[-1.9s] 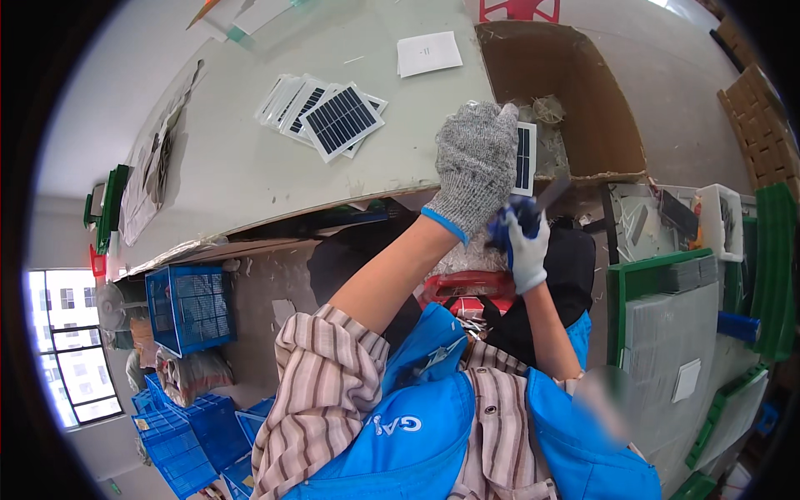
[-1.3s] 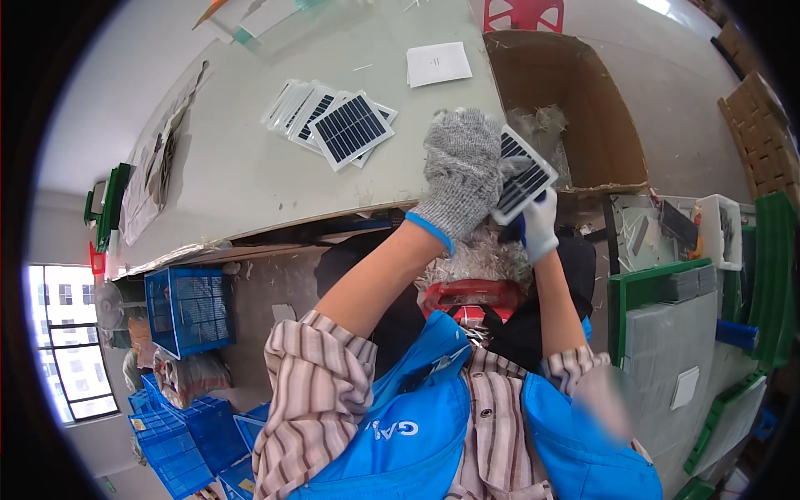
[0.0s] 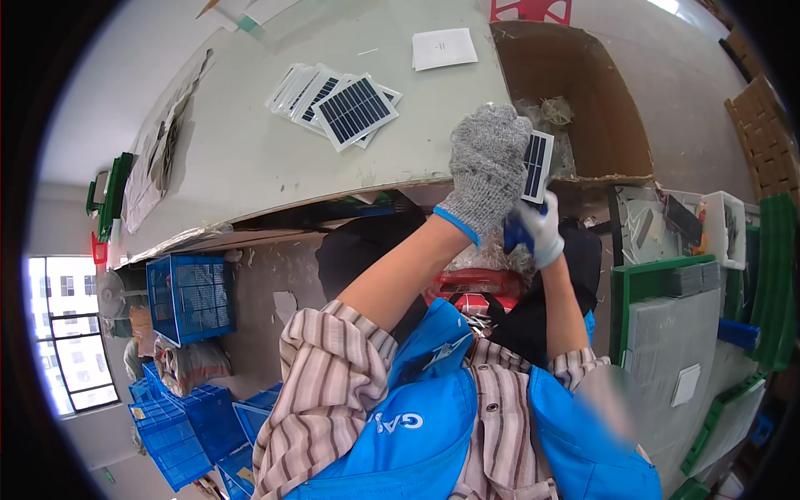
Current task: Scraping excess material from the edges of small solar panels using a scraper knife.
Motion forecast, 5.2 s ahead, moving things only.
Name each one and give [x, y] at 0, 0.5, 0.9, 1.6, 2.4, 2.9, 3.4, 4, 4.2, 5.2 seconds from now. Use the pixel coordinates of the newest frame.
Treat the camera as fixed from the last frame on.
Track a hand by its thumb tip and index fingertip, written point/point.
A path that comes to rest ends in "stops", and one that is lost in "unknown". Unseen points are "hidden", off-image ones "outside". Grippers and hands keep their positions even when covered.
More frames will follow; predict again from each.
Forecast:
blue-handled scraper knife: [538, 207] [531, 213] [540, 208] [551, 188] [575, 178] [590, 171] [486, 45] [571, 183] [550, 193] [545, 199]
small white-edged solar panel: [525, 164] [526, 164] [523, 162] [525, 161] [529, 163] [525, 157] [442, 44] stops
small white-edged solar panel: [355, 111] [355, 111] [355, 111] [355, 111] [355, 111] [355, 111] [359, 117] [505, 151] [524, 156] [524, 156]
left hand: [518, 145]/[523, 128] [517, 148]/[522, 125] [518, 142]/[518, 119] [525, 148]/[525, 123] [534, 150]/[539, 128] [530, 145]/[530, 126] [379, 147]/[351, 92] [515, 176]/[526, 152] [518, 143]/[518, 118] [525, 143]/[531, 116]
right hand: [509, 204]/[509, 203] [500, 231]/[499, 228] [507, 208]/[543, 190] [523, 187]/[519, 186] [524, 151]/[529, 139] [583, 173]/[578, 167] [479, 53]/[475, 31] [547, 179]/[548, 175] [520, 190]/[519, 187] [520, 146]/[520, 136]

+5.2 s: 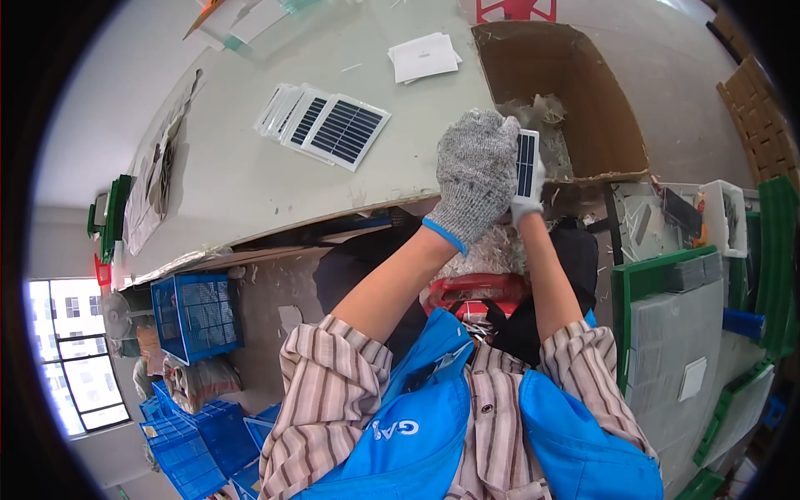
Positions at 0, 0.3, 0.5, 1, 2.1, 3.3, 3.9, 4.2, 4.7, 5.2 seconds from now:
blue-handled scraper knife: [539, 204] [538, 207] [505, 259] [539, 210] [550, 128] [539, 201] [531, 219] [544, 177] [565, 85] [566, 107]
small white-edged solar panel: [514, 164] [516, 166] [516, 164] [514, 169] [523, 173] [514, 164] [513, 173] [523, 172] [506, 65] [423, 54]
small white-edged solar panel: [346, 131] [346, 131] [346, 131] [346, 131] [346, 131] [346, 131] [346, 131] [346, 131] [354, 128] [435, 149]
left hand: [514, 150]/[519, 121] [508, 147]/[511, 122] [508, 147]/[510, 125] [509, 160]/[499, 131] [530, 157]/[518, 133] [509, 166]/[495, 130] [509, 163]/[509, 130] [520, 152]/[524, 126] [400, 130]/[384, 100] [454, 157]/[444, 122]
right hand: [512, 150]/[511, 139] [506, 211]/[507, 207] [498, 259]/[502, 256] [511, 208]/[509, 205] [536, 156]/[517, 147] [516, 190]/[512, 181] [500, 214]/[515, 196] [530, 144]/[504, 129] [532, 90]/[536, 69] [537, 109]/[536, 99]

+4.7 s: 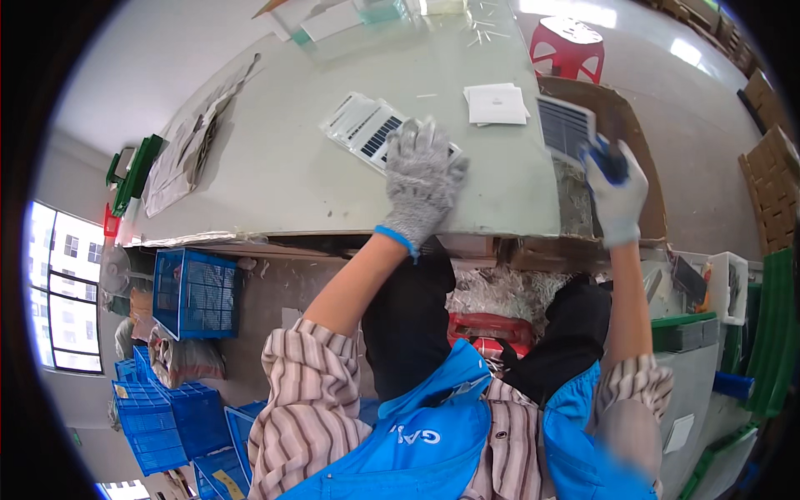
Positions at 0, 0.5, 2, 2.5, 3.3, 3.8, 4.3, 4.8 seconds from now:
blue-handled scraper knife: [610, 157] [605, 175] [560, 249] [557, 271] [560, 255] [567, 253] [575, 251] [562, 262]
small white-edged solar panel: [566, 131] [493, 104] stops
small white-edged solar panel: [425, 157] [493, 193] [547, 222] [556, 222] [553, 223] [552, 217] [560, 225] [558, 228]
left hand: [466, 169]/[457, 139] [507, 203]/[504, 170] [553, 207]/[551, 185] [552, 208]/[561, 187] [552, 207]/[561, 191] [554, 208]/[554, 184] [553, 208]/[561, 189] [553, 207]/[556, 192]
right hand: [583, 157]/[588, 139] [581, 173]/[582, 164] [554, 232]/[542, 225] [523, 279]/[535, 260] [533, 258]/[534, 255] [566, 212]/[543, 194] [546, 250]/[542, 251] [543, 244]/[557, 229]

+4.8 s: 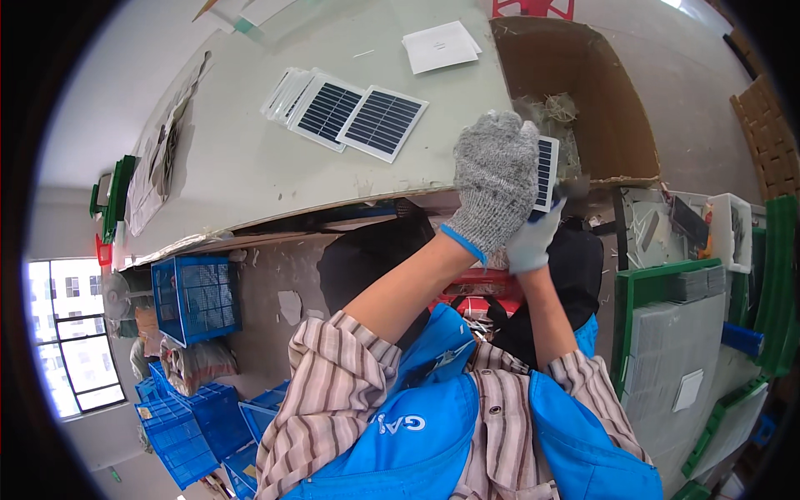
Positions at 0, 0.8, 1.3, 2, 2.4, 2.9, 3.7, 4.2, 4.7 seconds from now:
blue-handled scraper knife: [545, 210] [491, 44] [575, 170] [498, 259] [566, 171] [562, 178] [556, 191] [550, 214] [546, 204]
small white-edged solar panel: [531, 172] [444, 43] stops
small white-edged solar panel: [382, 122] [424, 136] [512, 161] [531, 167] [527, 164] [528, 163] [530, 172] [533, 171] [527, 170]
left hand: [522, 149]/[523, 131] [470, 156]/[466, 122] [526, 151]/[518, 121] [525, 147]/[529, 123] [529, 148]/[525, 122] [525, 141]/[523, 122] [521, 152]/[529, 129] [530, 148]/[527, 127] [527, 153]/[516, 129]
right hand: [520, 191]/[535, 173] [489, 48]/[482, 24] [557, 168]/[556, 166] [491, 256]/[493, 253] [536, 169]/[533, 156] [527, 161]/[532, 149] [531, 190]/[525, 188] [525, 209]/[540, 192] [523, 194]/[520, 191]

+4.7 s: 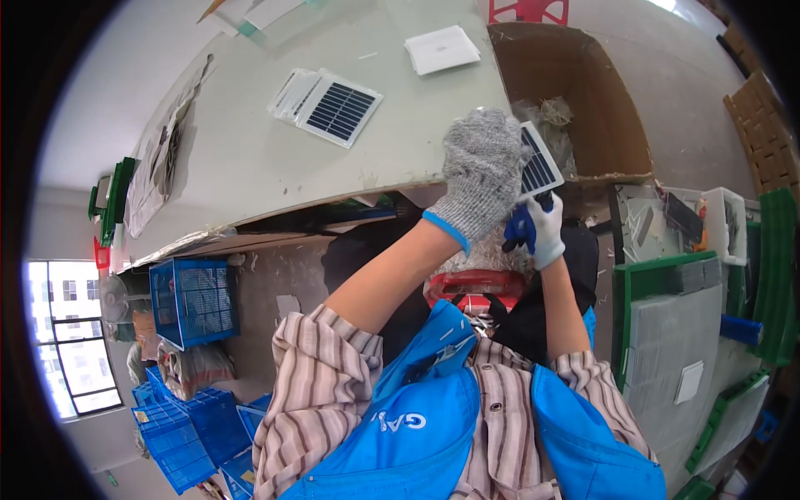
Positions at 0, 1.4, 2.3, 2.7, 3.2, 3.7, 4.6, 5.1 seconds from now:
blue-handled scraper knife: [544, 200] hidden [542, 214] [535, 150] [514, 53] [576, 127] [493, 254] hidden
small white-edged solar panel: [526, 162] [537, 178] [525, 169] [547, 170] [475, 40] [445, 45] stops
small white-edged solar panel: [340, 110] [340, 110] [340, 110] [340, 110] [335, 112] [414, 127] [523, 160] [532, 155]
left hand: [526, 149]/[516, 127] [540, 160]/[546, 142] [523, 151]/[525, 128] [537, 156]/[540, 134] [396, 103]/[380, 74] [466, 139]/[466, 109] [520, 146]/[524, 124] [526, 148]/[521, 123]
right hand: [521, 191]/[519, 188] [527, 158]/[513, 145] [515, 215]/[526, 204] [534, 149]/[522, 136] [515, 67]/[514, 47] [546, 131]/[545, 123] [492, 249]/[485, 240] [526, 155]/[527, 144]

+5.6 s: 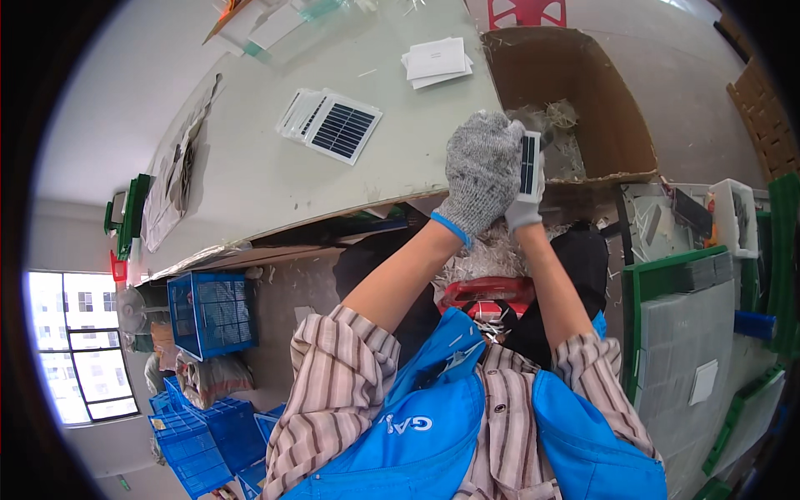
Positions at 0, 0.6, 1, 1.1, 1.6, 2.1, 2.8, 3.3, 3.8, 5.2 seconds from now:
blue-handled scraper knife: hidden [541, 192] [539, 211] [538, 199] [542, 199] [536, 214] [538, 210] [523, 244] hidden [540, 192]
small white-edged solar panel: [516, 165] [505, 173] [504, 173] [502, 172] [503, 171] [507, 172] [506, 175] [525, 174] [553, 175] [429, 62]
small white-edged solar panel: [342, 130] [342, 130] [342, 130] [342, 130] [342, 130] [342, 130] [342, 130] [342, 130] [342, 130] [504, 172]
left hand: [515, 149]/[518, 128] [514, 159]/[516, 137] [512, 159]/[509, 134] [513, 162]/[509, 135] [507, 162]/[501, 141] [511, 158]/[511, 135] [498, 158]/[488, 137] [512, 158]/[518, 135] [522, 158]/[521, 136] [498, 157]/[500, 139]
right hand: [524, 151]/[518, 138] [513, 192]/[510, 195] [510, 218]/[520, 198] [513, 191]/[520, 172] [515, 194]/[512, 195] [500, 224]/[512, 210] [513, 197]/[510, 188] [499, 245]/[502, 235] [524, 159]/[522, 151] [513, 196]/[511, 193]

